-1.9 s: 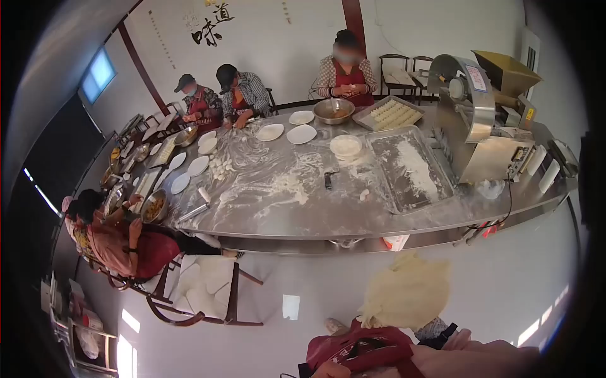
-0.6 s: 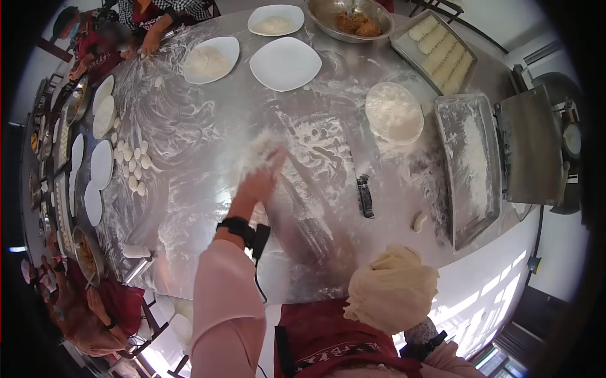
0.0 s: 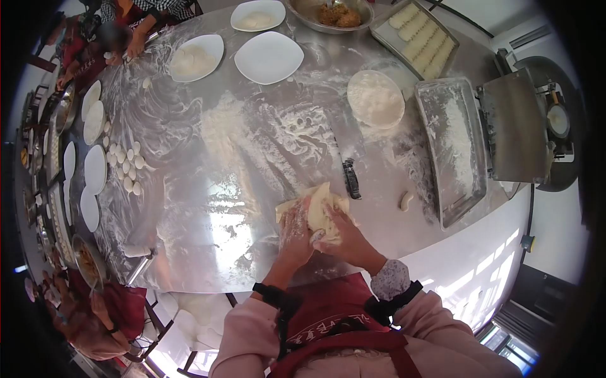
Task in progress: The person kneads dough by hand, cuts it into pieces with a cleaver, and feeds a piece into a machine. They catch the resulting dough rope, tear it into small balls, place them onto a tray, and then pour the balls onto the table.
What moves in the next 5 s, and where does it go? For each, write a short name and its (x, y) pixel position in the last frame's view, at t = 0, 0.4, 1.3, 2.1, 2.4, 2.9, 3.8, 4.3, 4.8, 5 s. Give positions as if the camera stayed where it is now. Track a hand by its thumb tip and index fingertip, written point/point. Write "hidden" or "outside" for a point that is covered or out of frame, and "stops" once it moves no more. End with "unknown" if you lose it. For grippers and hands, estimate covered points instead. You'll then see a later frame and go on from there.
large lump of dough: (317, 215) (324, 217) (319, 213) (308, 206) (320, 230) (327, 235) (323, 234) (315, 246) (302, 234) (303, 242)
left hand: (324, 232)/(309, 200) (318, 225)/(306, 197) (315, 215)/(303, 195) (290, 178)/(286, 171) (337, 242)/(330, 219) (343, 256)/(333, 229) (328, 265)/(328, 230) (314, 266)/(313, 241) (307, 275)/(299, 248) (304, 277)/(285, 249)
right hand: (320, 244)/(325, 205) (405, 209)/(420, 174) (338, 241)/(333, 213) (301, 180)/(302, 162) (341, 198)/(333, 173) (341, 240)/(336, 221) (343, 221)/(336, 193) (334, 259)/(320, 243) (332, 275)/(317, 223) (321, 273)/(312, 232)

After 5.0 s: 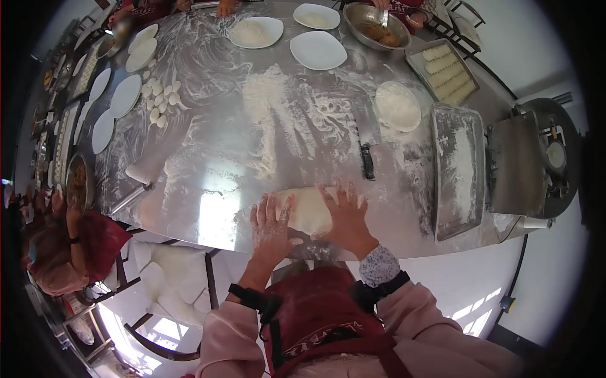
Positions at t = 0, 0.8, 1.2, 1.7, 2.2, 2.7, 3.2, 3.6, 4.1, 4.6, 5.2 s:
large lump of dough: (307, 210) (317, 209) (323, 175) (325, 168) stops
left hand: (301, 238)/(294, 197) (307, 231)/(295, 204) (302, 198)/(304, 169) (337, 192)/(341, 166) (424, 160)/(417, 150) (390, 153)/(388, 160) (324, 159)/(329, 157) (304, 175)/(312, 173) (306, 164)/(300, 161) (309, 196)/(302, 192) (317, 208)/(323, 206)
right hand: (320, 236)/(324, 187) (340, 223)/(328, 195) (366, 196)/(354, 171) (442, 148)/(433, 145) (441, 147)/(419, 135) (409, 168)/(392, 157) (340, 210)/(331, 178) (319, 232)/(308, 195) (314, 171)/(307, 152) (316, 193)/(302, 176) (323, 191)/(313, 178)

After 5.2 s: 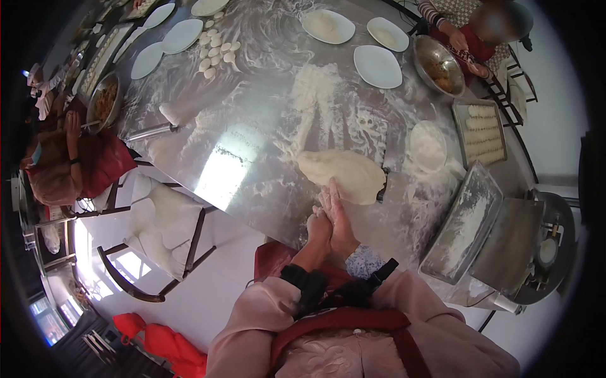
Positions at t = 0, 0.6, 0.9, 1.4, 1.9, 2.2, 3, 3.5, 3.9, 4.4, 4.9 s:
large lump of dough: (345, 175) (345, 175) (345, 175) (345, 175) (345, 175) (339, 174) (320, 204) (319, 190) (300, 202) (301, 183) (301, 218)
left hand: (323, 208)/(328, 208) (323, 204)/(313, 199) (312, 198)/(318, 201) (329, 211)/(331, 208) (308, 208)/(306, 207) (313, 162)/(305, 145) (315, 210)/(327, 178) (315, 203)/(310, 165) (298, 224)/(297, 183) (301, 184)/(298, 150) (303, 249)/(302, 212)
right hand: (337, 196)/(331, 181) (339, 198)/(333, 188) (327, 214)/(320, 195) (325, 216)/(325, 194) (344, 206)/(363, 167) (355, 193)/(364, 156) (329, 220)/(345, 190) (337, 215)/(345, 162) (307, 225)/(309, 184) (314, 185)/(315, 153) (318, 233)/(318, 189)

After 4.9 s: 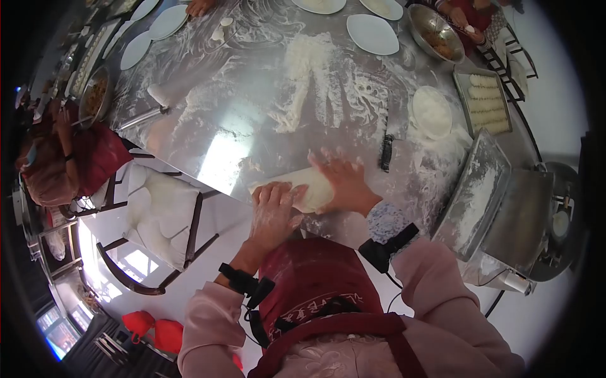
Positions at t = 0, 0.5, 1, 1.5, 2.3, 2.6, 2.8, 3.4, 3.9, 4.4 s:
large lump of dough: (301, 191) (306, 177) (308, 213) (319, 193) (335, 155) (338, 156) (341, 162) (331, 184) (338, 182) (400, 212)
left hand: (305, 224)/(301, 181) (303, 192)/(299, 153) (307, 235)/(315, 204) (304, 209)/(312, 169) (319, 175)/(334, 134) (321, 172)/(333, 130) (312, 179)/(331, 145) (298, 198)/(315, 163) (303, 188)/(317, 156) (381, 242)/(392, 210)
right hand: (321, 204)/(317, 154) (312, 189)/(311, 157) (331, 234)/(330, 192) (330, 213)/(335, 176) (339, 180)/(354, 147) (338, 180)/(355, 145) (338, 193)/(355, 154) (348, 224)/(350, 194) (352, 203)/(344, 204) (416, 215)/(403, 206)

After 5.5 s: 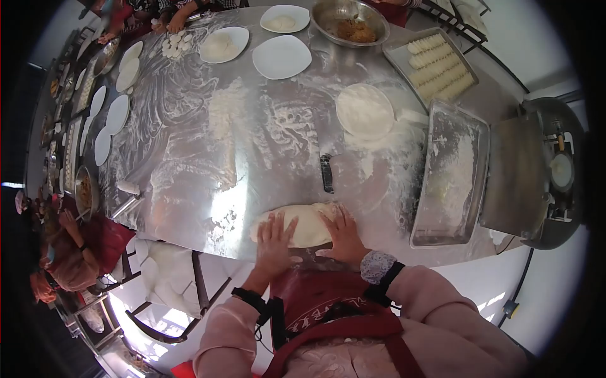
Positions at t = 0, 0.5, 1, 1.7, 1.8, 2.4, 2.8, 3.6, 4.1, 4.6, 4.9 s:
large lump of dough: (301, 225) (298, 212) (300, 196) (288, 195) (289, 194) (293, 216) (325, 208) (330, 207) (323, 205) stops
black-handled cleaver: (323, 152) (323, 152) (314, 135) (224, 217) (225, 223) (254, 231) (296, 220) (315, 203) (316, 203) (314, 203) (268, 196)
left hand: (297, 253)/(289, 217) (304, 233)/(305, 201) (303, 208)/(307, 175) (234, 233)/(234, 228) (233, 242)/(235, 237) (255, 261)/(248, 252) (281, 249)/(278, 242) (302, 226)/(298, 223) (306, 223)/(304, 222) (304, 221)/(302, 213) (262, 222)/(258, 216)
right hand: (321, 243)/(323, 211) (322, 183)/(336, 173) (324, 164)/(337, 152) (288, 179)/(295, 150) (292, 186)/(297, 155) (308, 229)/(303, 195) (340, 216)/(345, 191) (333, 209)/(336, 192) (304, 171)/(302, 152) (314, 167)/(317, 156) (350, 192)/(359, 195)

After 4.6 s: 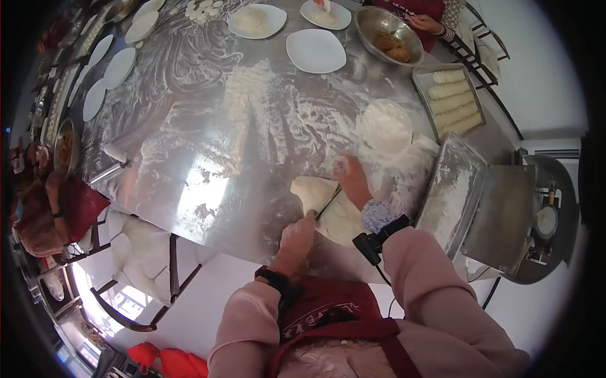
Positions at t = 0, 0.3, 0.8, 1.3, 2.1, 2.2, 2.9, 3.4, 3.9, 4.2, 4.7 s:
large lump of dough: (333, 210) (333, 210) (344, 224) (344, 223) (358, 221) (358, 221) (358, 221) (360, 261) (388, 184) (388, 177) (388, 177)
black-handled cleaver: (324, 208) (280, 195) (295, 229) (300, 229) (353, 231) (354, 227) (353, 218) (338, 224) (320, 244) (364, 252) (386, 247)
triangular dough piece: hidden (276, 184) (291, 179) stops
left hand: (312, 225)/(309, 216) (271, 221)/(267, 214) (276, 253)/(269, 245) (281, 257)/(277, 253) (329, 252)/(327, 247) (333, 249)/(331, 245) (335, 239)/(334, 232) (323, 242)/(321, 237) (299, 265)/(293, 261) (340, 262)/(334, 257) (380, 213)/(380, 207)
right hand: (333, 173)/(337, 162) (364, 205)/(372, 209) (361, 231)/(360, 228) (350, 225)/(358, 215) (349, 194)/(348, 180) (353, 193)/(350, 178) (362, 193)/(375, 176) (355, 264)/(375, 244) (389, 205)/(407, 191) (413, 234)/(432, 224) (426, 234)/(428, 232)

